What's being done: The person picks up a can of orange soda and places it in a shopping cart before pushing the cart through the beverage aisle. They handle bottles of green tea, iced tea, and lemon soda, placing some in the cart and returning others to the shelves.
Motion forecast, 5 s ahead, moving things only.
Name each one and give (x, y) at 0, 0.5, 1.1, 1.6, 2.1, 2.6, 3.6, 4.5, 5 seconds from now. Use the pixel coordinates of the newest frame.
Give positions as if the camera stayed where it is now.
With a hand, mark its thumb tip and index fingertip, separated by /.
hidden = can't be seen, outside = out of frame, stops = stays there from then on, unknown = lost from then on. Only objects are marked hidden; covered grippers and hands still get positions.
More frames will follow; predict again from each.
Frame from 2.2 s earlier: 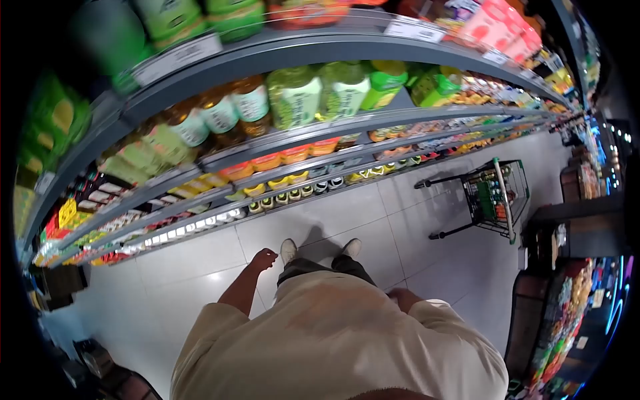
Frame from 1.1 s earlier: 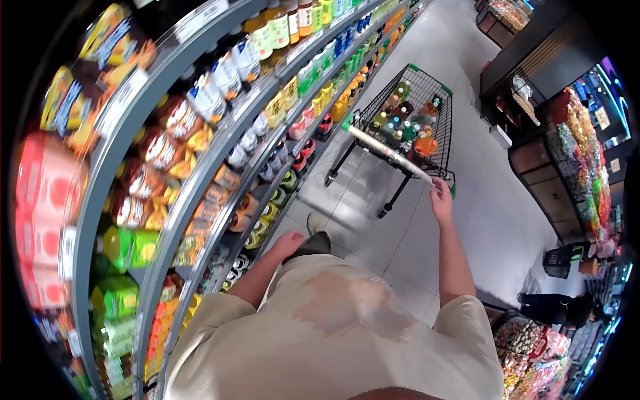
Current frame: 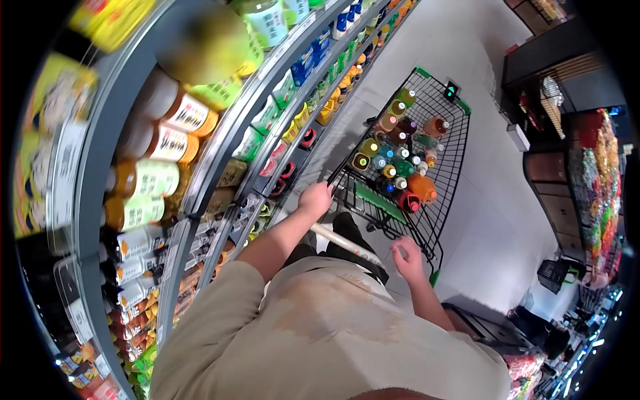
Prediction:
wire shopping cart with green trim: (402, 168) (397, 172) (401, 171) (399, 150) stops
tea bottle with yellow-green label and white cap: (396, 108) (396, 111) (418, 125) (320, 296) (260, 331) (264, 362) outside outside outside
large iced tea bottle with red label and cap: (408, 202) (409, 151) (424, 165) (373, 293) hidden hidden hidden hidden hidden
peach drink bottle with pink label: (387, 122) (393, 91) (400, 99) (346, 227) hidden hidden hidden hidden hidden
left hand: (331, 186)/(325, 190) (331, 189)/(324, 187) (338, 186)/(331, 185) (287, 246)/(321, 244) (237, 317)/(253, 298) (245, 352)/(255, 328) outside outside outside
right hand: (396, 245)/(396, 246) (394, 105)/(402, 103) (423, 133)/(427, 128) (335, 327)/(335, 321) (260, 367)/(241, 317) (262, 385)/(245, 377) outside/(250, 399) outside outside

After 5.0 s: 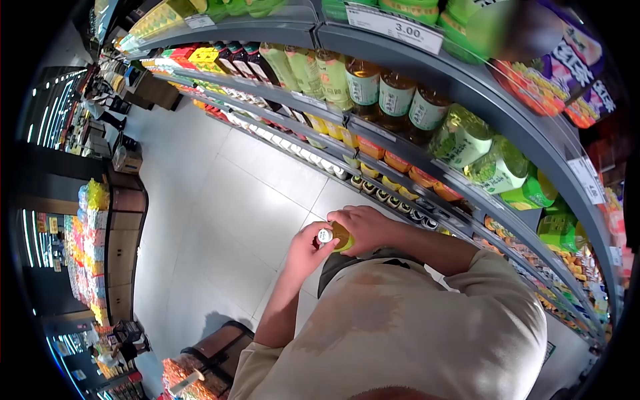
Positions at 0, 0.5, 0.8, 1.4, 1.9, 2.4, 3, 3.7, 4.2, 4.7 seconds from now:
tea bottle with yellow-green label and white cap: (337, 237) (303, 176) (305, 151) (318, 148) hidden hidden hidden hidden hidden hidden
left hand: (335, 242)/(330, 230) (305, 182)/(303, 173) (302, 161)/(304, 154) (315, 148)/(322, 142) (328, 145)/(332, 142) (330, 151)/(330, 146) (300, 218)/(296, 212) (349, 215)/(349, 218) (439, 254)/(437, 252) (493, 320)/(493, 319)
right hand: (344, 249)/(333, 219) (335, 203)/(342, 189) (331, 204)/(338, 199) (356, 234)/(362, 233) (352, 223)/(358, 221) (361, 245)/(366, 243) (376, 292)/(379, 289) (376, 340)/(375, 339) (426, 343)/(425, 342) (460, 365)/(461, 363)

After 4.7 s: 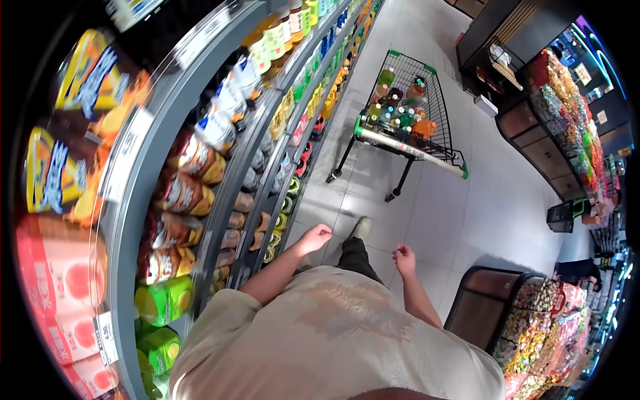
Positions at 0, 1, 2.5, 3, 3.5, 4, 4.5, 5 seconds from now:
large iced tea bottle with red label and cap: hidden (430, 124) (436, 118) (427, 127) (424, 128) (437, 120) (452, 103) (458, 93)
left hand: (330, 234)/(330, 231) (354, 126)/(348, 121) (414, 122)/(413, 112) (418, 120)/(415, 112) (416, 119)/(413, 111) (415, 120)/(410, 113) (417, 121)/(411, 113) (423, 96)/(433, 99)
right hand: (397, 250)/(396, 246) (458, 167)/(460, 165) (444, 132)/(439, 125) (429, 131)/(425, 123) (430, 131)/(430, 132) (449, 116)/(449, 119) (472, 97)/(471, 100) (486, 63)/(491, 66)

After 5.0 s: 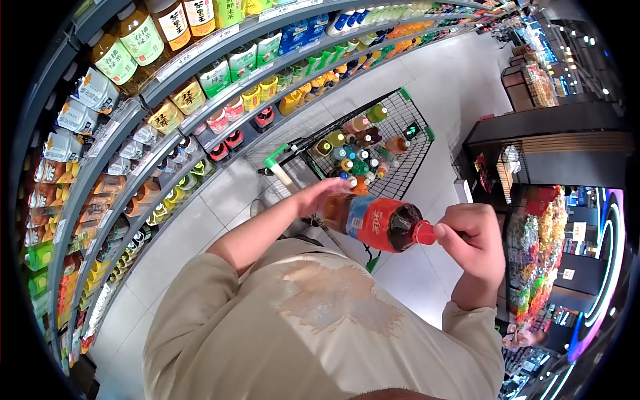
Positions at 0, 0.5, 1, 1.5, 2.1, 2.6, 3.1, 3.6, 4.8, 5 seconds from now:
large iced tea bottle with red label and cap: (368, 219) (314, 219) (310, 240) (295, 257) (215, 242) (157, 213) (161, 181) (199, 155) (248, 123) (254, 121)
left hand: (336, 179)/(353, 188) (276, 190)/(308, 188) (270, 212)/(301, 211) (232, 255)/(245, 230) (167, 249)/(175, 227) (134, 206)/(143, 196) (150, 176)/(169, 168) (163, 156)/(182, 153) (214, 151)/(217, 154) (181, 194)/(183, 200)
right hand: (436, 229)/(443, 236) (365, 211)/(370, 204) (347, 249)/(366, 226) (360, 236)/(360, 236) (274, 209)/(274, 215) (176, 214)/(185, 200) (167, 161)/(179, 146) (231, 127)/(240, 129) (256, 127)/(261, 124) (258, 122)/(260, 121)

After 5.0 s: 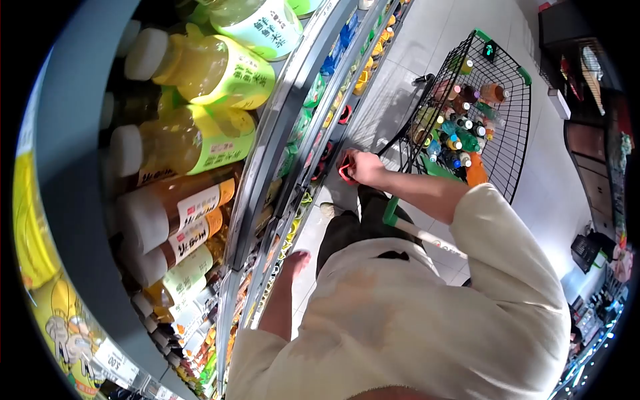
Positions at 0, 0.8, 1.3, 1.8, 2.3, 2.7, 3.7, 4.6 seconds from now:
large iced tea bottle with red label and cap: (346, 168) (346, 133) (339, 131) stops
left hand: (306, 253)/(310, 255) (297, 304)/(302, 305) (297, 297)/(302, 300) (302, 298)/(306, 300) (303, 291)/(306, 293) (301, 282)/(304, 281) (395, 201)/(386, 198) (395, 203)/(390, 197)
right hand: (351, 170)/(352, 164) (344, 137)/(350, 133) (333, 135)/(337, 130) (336, 131)/(338, 129) (336, 136)/(337, 134) (356, 122)/(354, 116) (418, 195)/(421, 193) (452, 90)/(456, 87)

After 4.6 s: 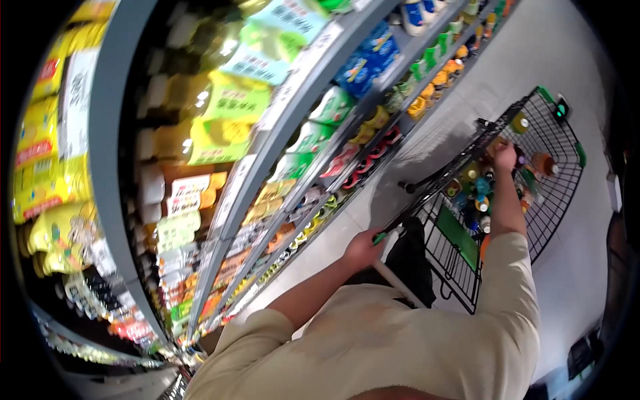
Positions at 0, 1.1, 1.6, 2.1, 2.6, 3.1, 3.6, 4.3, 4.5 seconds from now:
wire shopping cart with green trim: (485, 195) (475, 218) stops
peach drink bottle with pink label: (497, 148) (304, 229) (300, 266) (293, 268) (329, 268) (339, 201) (323, 192) stops
left hand: (383, 240)/(383, 233) (236, 319)/(242, 292) (239, 321)/(253, 313) (244, 316)/(255, 310) (286, 292)/(289, 280) (316, 312)/(316, 312) (311, 322)/(313, 321) (309, 330)/(313, 330) (311, 328)/(314, 328)
right hand: (497, 144)/(503, 142) (236, 318)/(231, 290) (242, 340)/(239, 313) (240, 320)/(244, 303) (297, 290)/(301, 279) (319, 221)/(325, 203) (304, 204)/(314, 190) (304, 183)/(308, 175) (305, 194)/(310, 181)

